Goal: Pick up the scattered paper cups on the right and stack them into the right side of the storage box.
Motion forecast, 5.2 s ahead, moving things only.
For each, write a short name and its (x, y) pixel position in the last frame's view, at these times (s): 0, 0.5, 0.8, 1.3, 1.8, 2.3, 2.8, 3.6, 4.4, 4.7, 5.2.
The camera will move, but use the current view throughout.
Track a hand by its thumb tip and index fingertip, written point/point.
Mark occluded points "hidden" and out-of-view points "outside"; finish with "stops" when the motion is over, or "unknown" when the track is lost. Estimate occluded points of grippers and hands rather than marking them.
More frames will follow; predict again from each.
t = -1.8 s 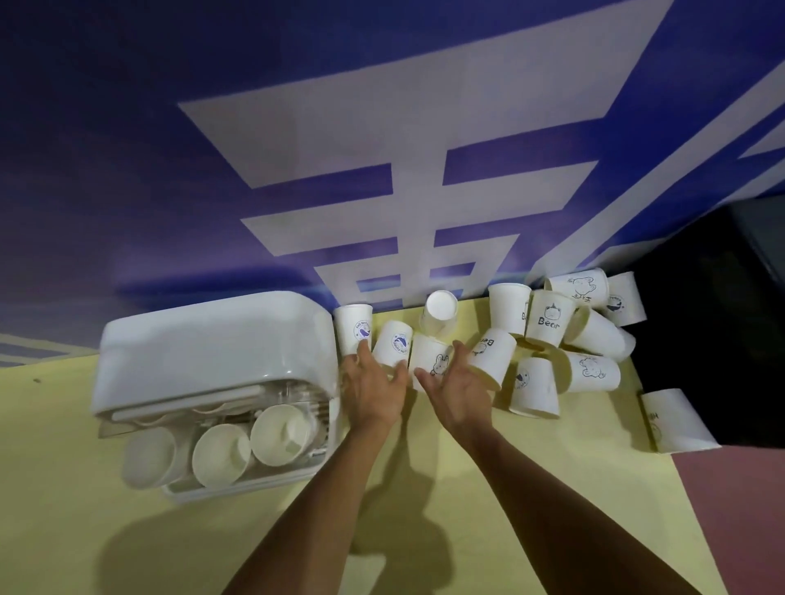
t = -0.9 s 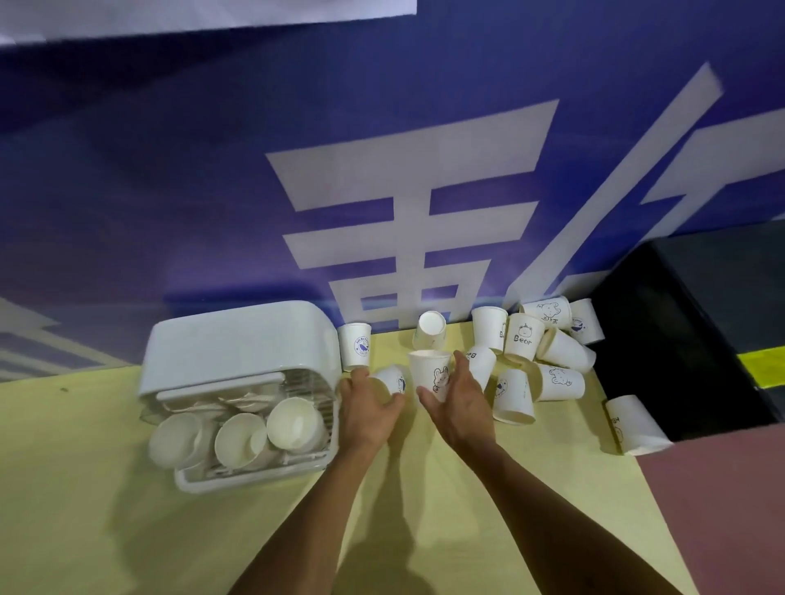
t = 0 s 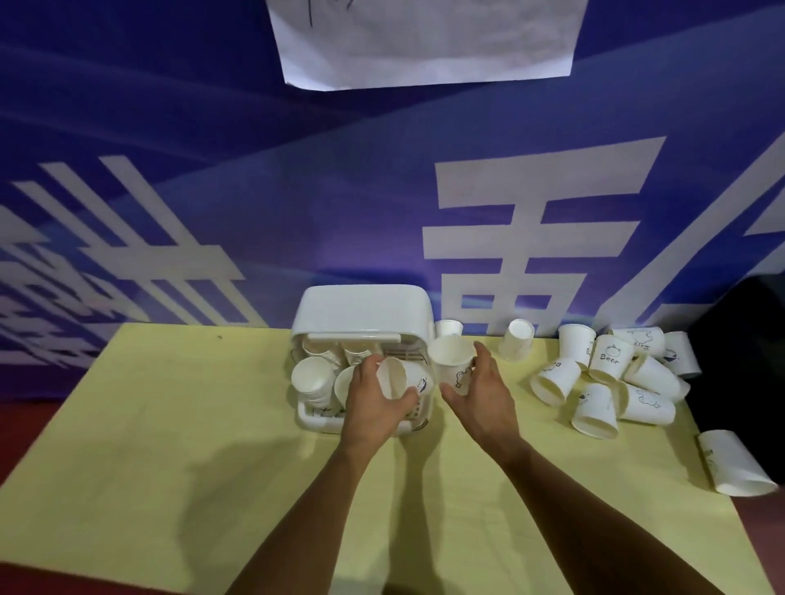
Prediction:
white paper cup with blue whale print: (404, 379) (346, 365) (342, 372) (349, 381) (357, 382) stops
white paper cup with dog drawing: (453, 362) (412, 355) (404, 361) (397, 368) (399, 374) (395, 382) stops
white paper cup with black lettering: (556, 382) (556, 382) (556, 382) (556, 382) (556, 382) (556, 382) (556, 382) (556, 382) (551, 376) (535, 370) (473, 369)
white paper cup with small print: (596, 410) (596, 410) (596, 410) (596, 410) (596, 410) (596, 410) (596, 410) (596, 410) (588, 402) (577, 393) (520, 380)
left hand: (415, 389)/(384, 358) (357, 370)/(325, 347) (359, 381)/(329, 351) (364, 392)/(336, 362) (367, 394)/(344, 359) (364, 401)/(348, 367) (384, 391)/(372, 367) (536, 406)/(521, 381) (565, 390)/(533, 365) (549, 385)/(515, 356) (481, 385)/(450, 354)
right hand: (440, 386)/(473, 344) (398, 378)/(428, 341) (393, 381)/(420, 349) (381, 386)/(412, 352) (386, 394)/(414, 356) (391, 394)/(409, 365) (424, 397)/(442, 375) (576, 413)/(608, 408) (576, 404)/(610, 417) (568, 401)/(606, 404) (510, 394)/(546, 383)

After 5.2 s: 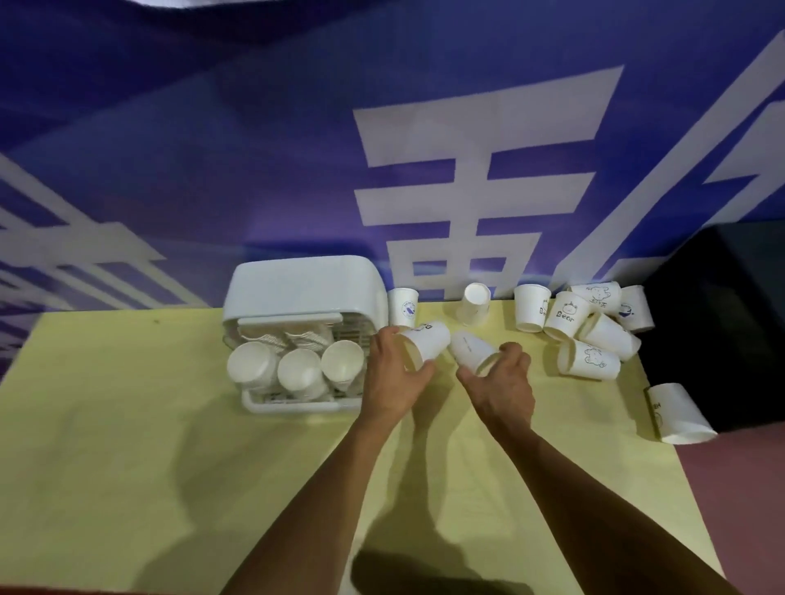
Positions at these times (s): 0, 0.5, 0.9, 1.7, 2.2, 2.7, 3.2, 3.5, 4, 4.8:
white paper cup with black lettering: (424, 343) (290, 350) (288, 364) hidden hidden hidden hidden hidden hidden hidden
white paper cup with small print: (473, 352) (397, 347) (367, 356) (298, 356) (288, 363) (295, 368) stops
left hand: (430, 363)/(397, 331) (315, 357)/(272, 330) (305, 376)/(269, 341) (283, 398)/(267, 367) (281, 406)/(271, 382) (284, 413)/(273, 389) (305, 427)/(296, 406) (374, 426)/(364, 399) (443, 380)/(416, 345) (444, 321)/(414, 295)
right hand: (461, 368)/(499, 354) (380, 357)/(421, 329) (353, 378)/(388, 331) (287, 382)/(298, 322) (274, 384)/(287, 332) (288, 388)/(303, 346) (312, 390)/(319, 354) (380, 382)/(387, 356) (459, 369)/(471, 343) (464, 316)/(494, 296)

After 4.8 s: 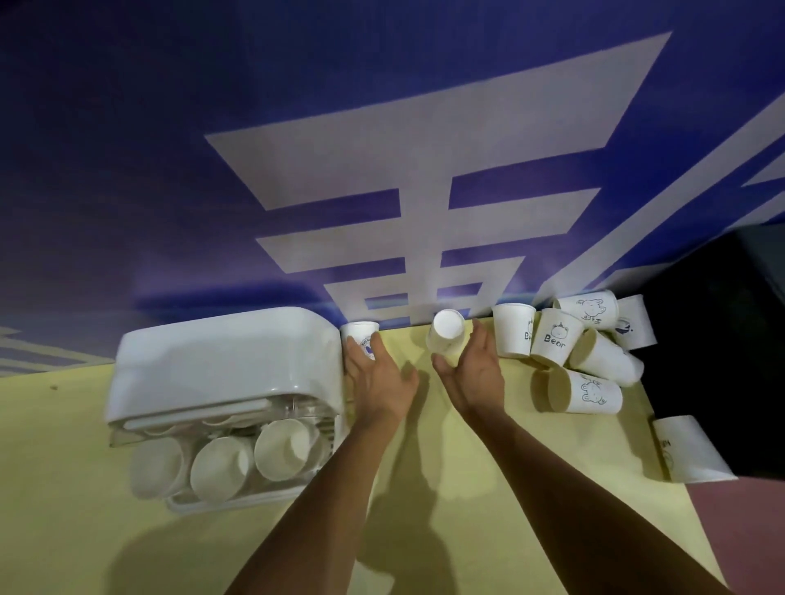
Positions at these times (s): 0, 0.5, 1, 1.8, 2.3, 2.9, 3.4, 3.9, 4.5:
white paper cup with blue whale print: (361, 339) (371, 335) (374, 334) (393, 385) (240, 446) (215, 454) (215, 469) hidden hidden
white paper cup with blue whale print: (446, 331) (448, 331) (457, 336) (439, 343) (349, 384) (235, 414) (203, 450) (195, 458) (211, 476)
left hand: (412, 364)/(372, 333) (406, 361)/(383, 339) (393, 351)/(384, 328) (407, 423)/(360, 362) (264, 489)/(187, 456) (232, 497)/(164, 451) (227, 506)/(175, 461) (218, 511)/(185, 475) (214, 511)/(179, 464)
right hand: (435, 357)/(470, 328) (435, 332)/(460, 313) (447, 342)/(470, 314) (427, 381)/(465, 379) (324, 442)/(369, 417) (195, 491)/(237, 405) (177, 517)/(202, 437) (198, 516)/(210, 448) (194, 508)/(203, 441)

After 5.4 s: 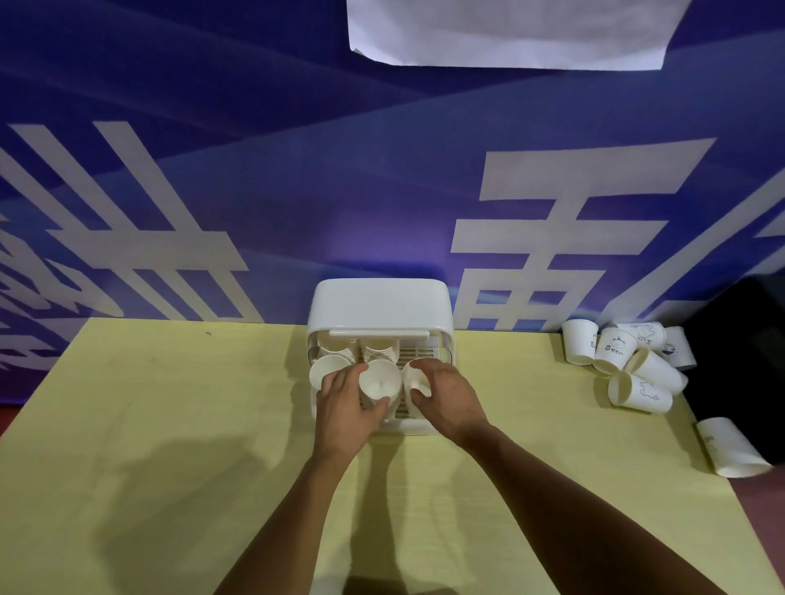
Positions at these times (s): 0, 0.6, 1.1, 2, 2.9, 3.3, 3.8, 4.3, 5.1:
stack of white paper cups: (418, 385) (425, 382) (425, 382) (422, 380) (418, 356) stops
left hand: (387, 399)/(366, 368) (458, 416)/(442, 386) (467, 429)/(451, 412) (399, 432)/(393, 425) (379, 419)/(365, 413) (382, 419)/(366, 415) (413, 436)/(401, 427) (524, 425)/(509, 413) (640, 407)/(618, 368)
right hand: (414, 388)/(410, 361) (491, 411)/(498, 381) (517, 419)/(518, 392) (416, 402)/(433, 363) (410, 364)/(440, 342) (416, 378)/(435, 356) (455, 397)/(471, 377) (570, 403)/(587, 386) (674, 388)/(687, 377)

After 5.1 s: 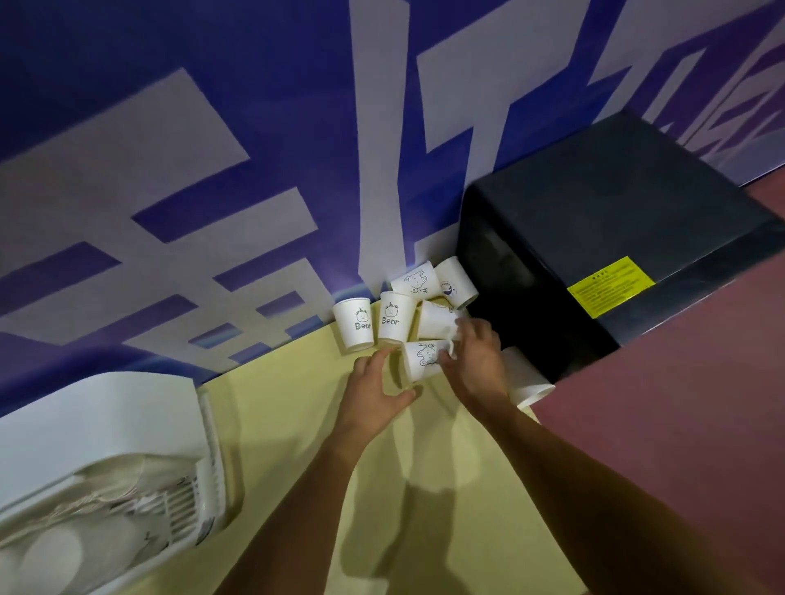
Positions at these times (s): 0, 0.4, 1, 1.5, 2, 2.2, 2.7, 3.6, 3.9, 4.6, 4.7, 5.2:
white paper cup with animal drawing: (426, 359) (424, 361) (357, 427) (195, 539) outside outside outside (141, 584) (130, 526) (163, 516) stops
plain-looking white paper cup: (438, 321) (433, 321) (389, 375) (241, 468) (134, 532) (118, 544) (129, 534) (118, 553) hidden hidden hidden hidden
left hand: (416, 391)/(391, 348) (424, 384)/(411, 343) (359, 453)/(333, 406) (204, 559)/(162, 519) outside outside outside/(119, 591) outside outside outside/(138, 580) outside/(155, 573) (307, 530)/(297, 493)
right hand: (445, 349)/(459, 324) (445, 332)/(451, 309) (387, 397)/(411, 378) (230, 515)/(265, 454) (144, 562)/(154, 498) (131, 568)/(133, 493) (144, 557)/(153, 492) outside/(137, 561) (85, 593)/(114, 504) (157, 556)/(172, 493) (180, 545)/(199, 483) (356, 482)/(379, 438)

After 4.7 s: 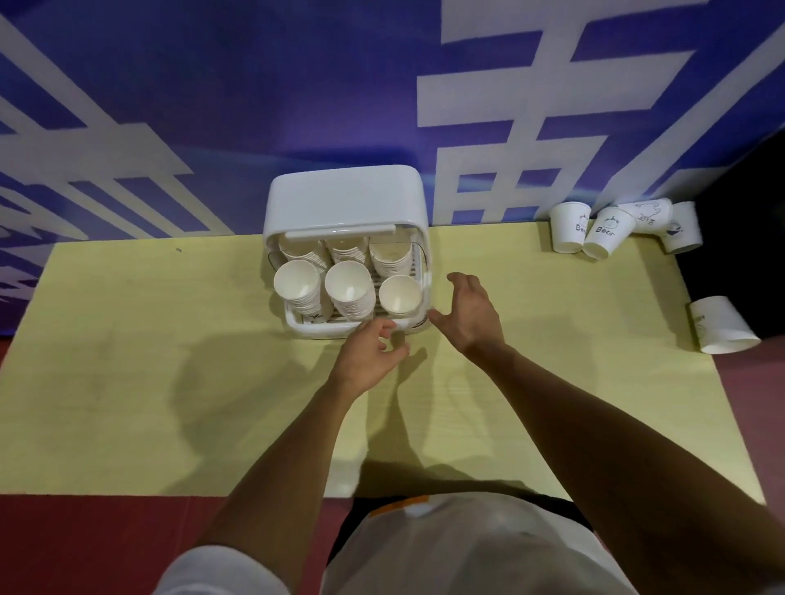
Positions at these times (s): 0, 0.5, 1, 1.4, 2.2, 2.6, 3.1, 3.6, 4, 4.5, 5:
white paper cup with faint print: (722, 325) (722, 325) (722, 325) (714, 324) (679, 306) (669, 299) (647, 287) (529, 285) (466, 285) (467, 281) (429, 277)
white paper cup with Beer print: (608, 232) (608, 232) (608, 232) (608, 232) (612, 232) (613, 237) (597, 245) (453, 281) (404, 287) (405, 282) (399, 295)
left hand: (408, 344)/(396, 326) (527, 343)/(516, 319) (613, 337)/(604, 315) (627, 329)/(620, 311) (633, 253)/(609, 216) (631, 247)/(608, 219) (623, 264)/(593, 223) (481, 302)/(448, 270) (426, 309)/(389, 282) (419, 301)/(388, 281) (416, 314)/(396, 287)
right hand: (431, 311)/(450, 278) (577, 327)/(603, 307) (684, 333)/(743, 324) (695, 333)/(749, 334) (678, 316)/(720, 307) (666, 309)/(709, 295) (645, 298)/(687, 271) (522, 297)/(565, 263) (458, 298)/(493, 255) (458, 294)/(491, 253) (422, 294)/(445, 245)

